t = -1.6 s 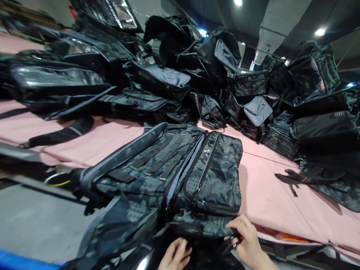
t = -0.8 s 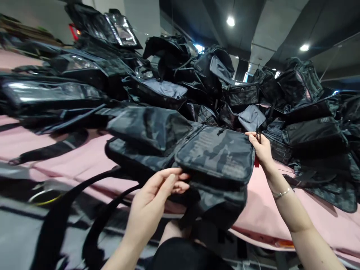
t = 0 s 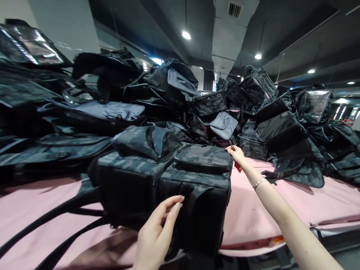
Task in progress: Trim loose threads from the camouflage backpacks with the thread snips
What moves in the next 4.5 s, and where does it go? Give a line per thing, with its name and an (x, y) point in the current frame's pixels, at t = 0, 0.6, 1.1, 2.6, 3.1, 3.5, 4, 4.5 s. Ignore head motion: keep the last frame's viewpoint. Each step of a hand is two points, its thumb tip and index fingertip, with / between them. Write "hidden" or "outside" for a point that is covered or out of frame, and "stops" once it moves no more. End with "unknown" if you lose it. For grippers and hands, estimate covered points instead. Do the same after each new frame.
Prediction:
camouflage backpack: (169, 184) (164, 184) (160, 185) (162, 194) (161, 199) (177, 196) (178, 184) (179, 182)
red-handled thread snips: (235, 154) (232, 170) (227, 173) (220, 220) (200, 205) (224, 187) outside outside
left hand: (179, 207)/(179, 199) (208, 206)/(204, 208) (191, 189)/(201, 199) (166, 258)/(171, 238) unknown
right hand: (229, 150)/(227, 151) (225, 168)/(222, 160) (218, 171)/(218, 169) (212, 206)/(208, 196) (199, 191)/(203, 198) (215, 191)/(219, 184) outside outside

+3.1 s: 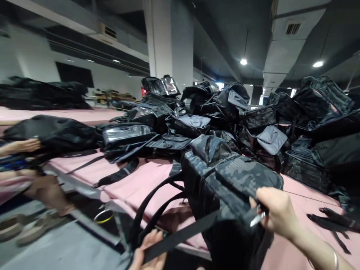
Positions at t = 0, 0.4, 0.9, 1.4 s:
camouflage backpack: (228, 195) (235, 197) (234, 185) (234, 184)
red-handled thread snips: (259, 216) (282, 207) outside outside
right hand: (258, 201)/(261, 210) (271, 207)/(275, 201) outside outside

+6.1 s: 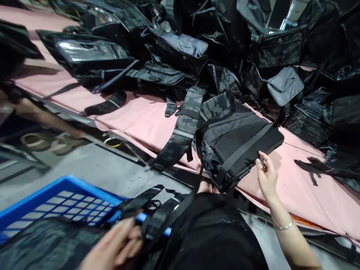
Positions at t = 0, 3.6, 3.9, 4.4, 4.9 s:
camouflage backpack: (233, 139) (218, 131) (212, 130) stops
red-handled thread snips: (263, 163) (238, 191) (242, 192) (240, 196) (240, 198)
left hand: (134, 216)/(139, 217) (194, 176)/(192, 170) (215, 193)/(209, 189) (214, 196)/(212, 197) (215, 191)/(213, 190)
right hand: (258, 163)/(259, 154) (230, 181)/(226, 186) (235, 187)/(231, 191) (234, 192)/(230, 196) (233, 195)/(230, 200)

